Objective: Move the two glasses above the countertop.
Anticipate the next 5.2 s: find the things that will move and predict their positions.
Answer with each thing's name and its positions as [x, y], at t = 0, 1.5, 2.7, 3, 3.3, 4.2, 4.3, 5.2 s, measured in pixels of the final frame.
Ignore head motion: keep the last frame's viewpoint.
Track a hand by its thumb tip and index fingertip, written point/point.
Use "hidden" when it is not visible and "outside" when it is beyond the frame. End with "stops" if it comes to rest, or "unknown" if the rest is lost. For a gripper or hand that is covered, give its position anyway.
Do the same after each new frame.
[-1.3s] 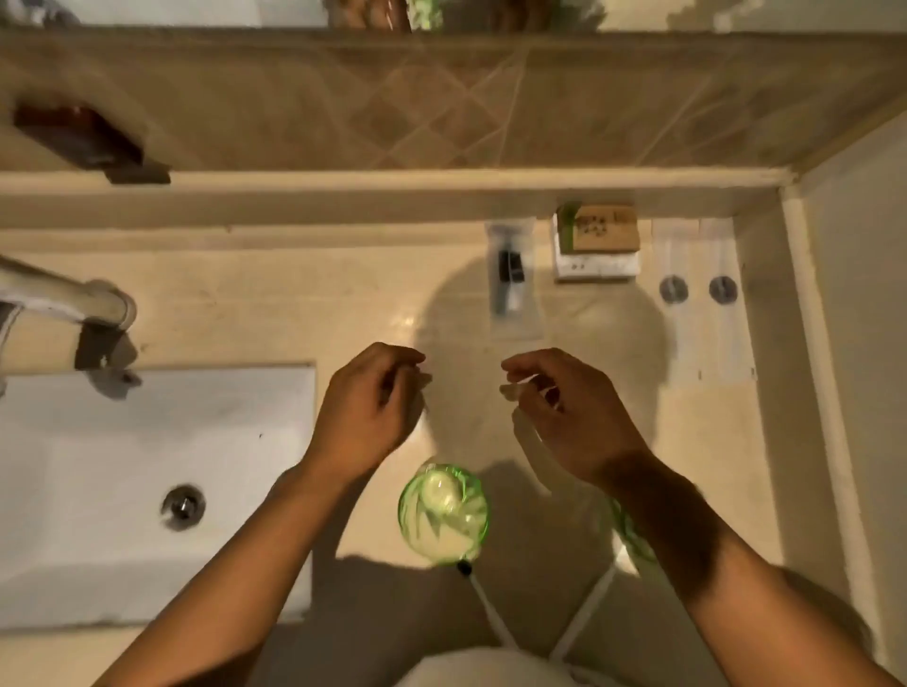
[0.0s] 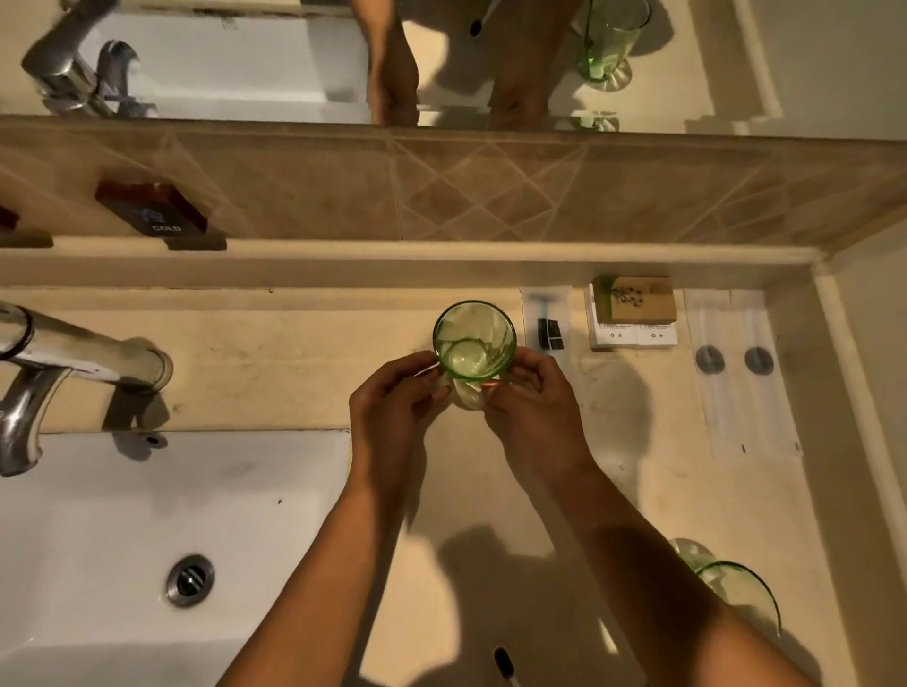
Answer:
green drinking glass: [475, 348] [476, 299] stops
green drinking glass: [727, 595] [727, 595] [497, 558] [423, 490] [387, 413] [358, 309] [356, 305] [355, 298]
left hand: [428, 387]/[436, 361] [563, 585]/[591, 572] [462, 595]/[468, 546] [372, 524]/[378, 490] [343, 458]/[345, 435] [325, 342]/[320, 319] [324, 341]/[319, 316] [357, 455]/[365, 427]
right hand: [483, 390]/[498, 351] [754, 583]/[743, 562] [513, 597]/[534, 561] [443, 538]/[448, 487] [406, 465]/[427, 432] [368, 360]/[383, 327] [368, 357]/[382, 324] [463, 455]/[450, 440]

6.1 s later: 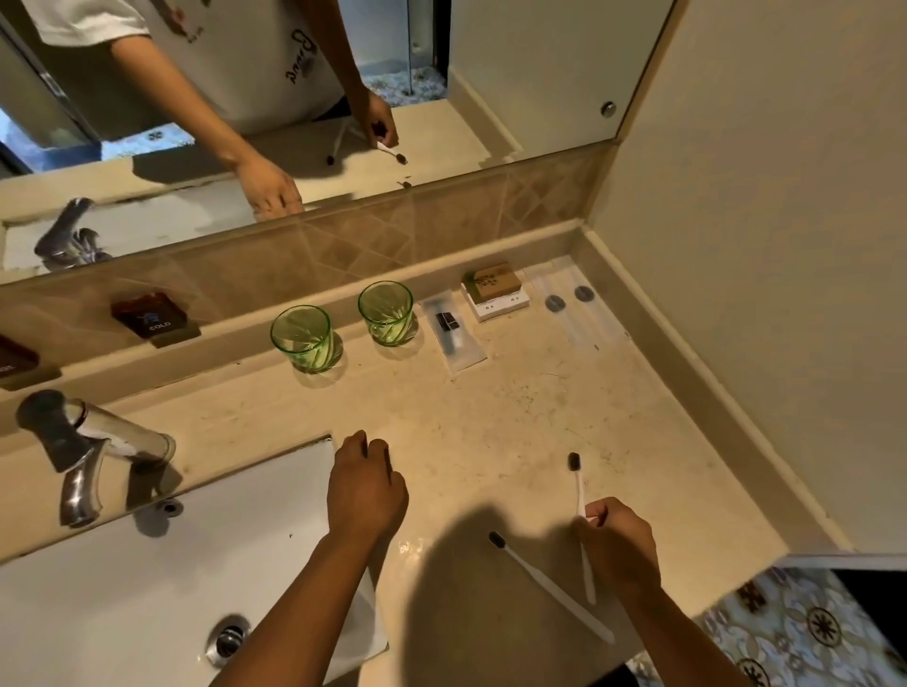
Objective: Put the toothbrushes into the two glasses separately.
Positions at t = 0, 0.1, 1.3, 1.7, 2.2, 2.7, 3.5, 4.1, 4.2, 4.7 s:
white toothbrush with black bristles: [582, 524] [573, 508] [397, 277] [397, 279] [403, 281] stops
white toothbrush with black bristles: [551, 586] [551, 586] [551, 586] [551, 586] [551, 586] [551, 586] [551, 586] [551, 586] [551, 586] [524, 566]
left hand: [385, 480]/[380, 471] [387, 474]/[380, 465] [384, 414]/[362, 387] stops
right hand: [582, 519]/[585, 522] [570, 500]/[572, 508] [392, 276]/[395, 281] [393, 281]/[397, 282] [406, 276]/[404, 276] [402, 275]/[403, 278] [397, 276]/[406, 285] [464, 420]/[472, 426] [489, 482]/[507, 484] [510, 549]/[523, 541]

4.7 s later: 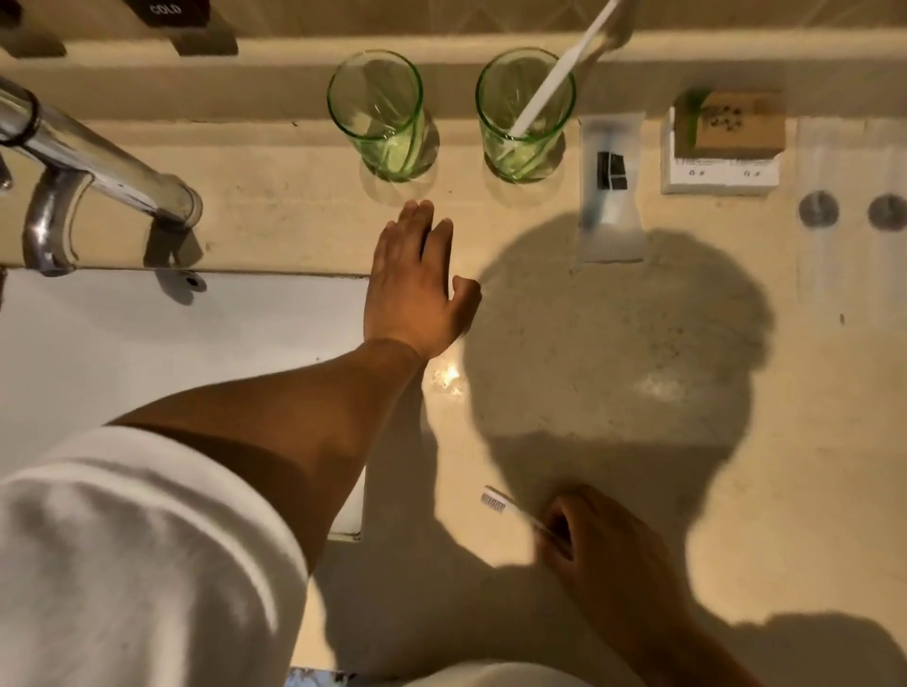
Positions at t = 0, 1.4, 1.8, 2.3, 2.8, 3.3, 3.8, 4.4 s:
white toothbrush with black bristles: [546, 530] [384, 29] [396, 29] [413, 44] [410, 42] [407, 45] [404, 42] [406, 51]
right hand: [537, 527]/[558, 529] [380, 40]/[402, 60] [396, 35]/[411, 68] [407, 36]/[425, 83] [417, 45]/[425, 90] [417, 25]/[425, 71] [412, 16]/[418, 70] [504, 155]/[498, 161]

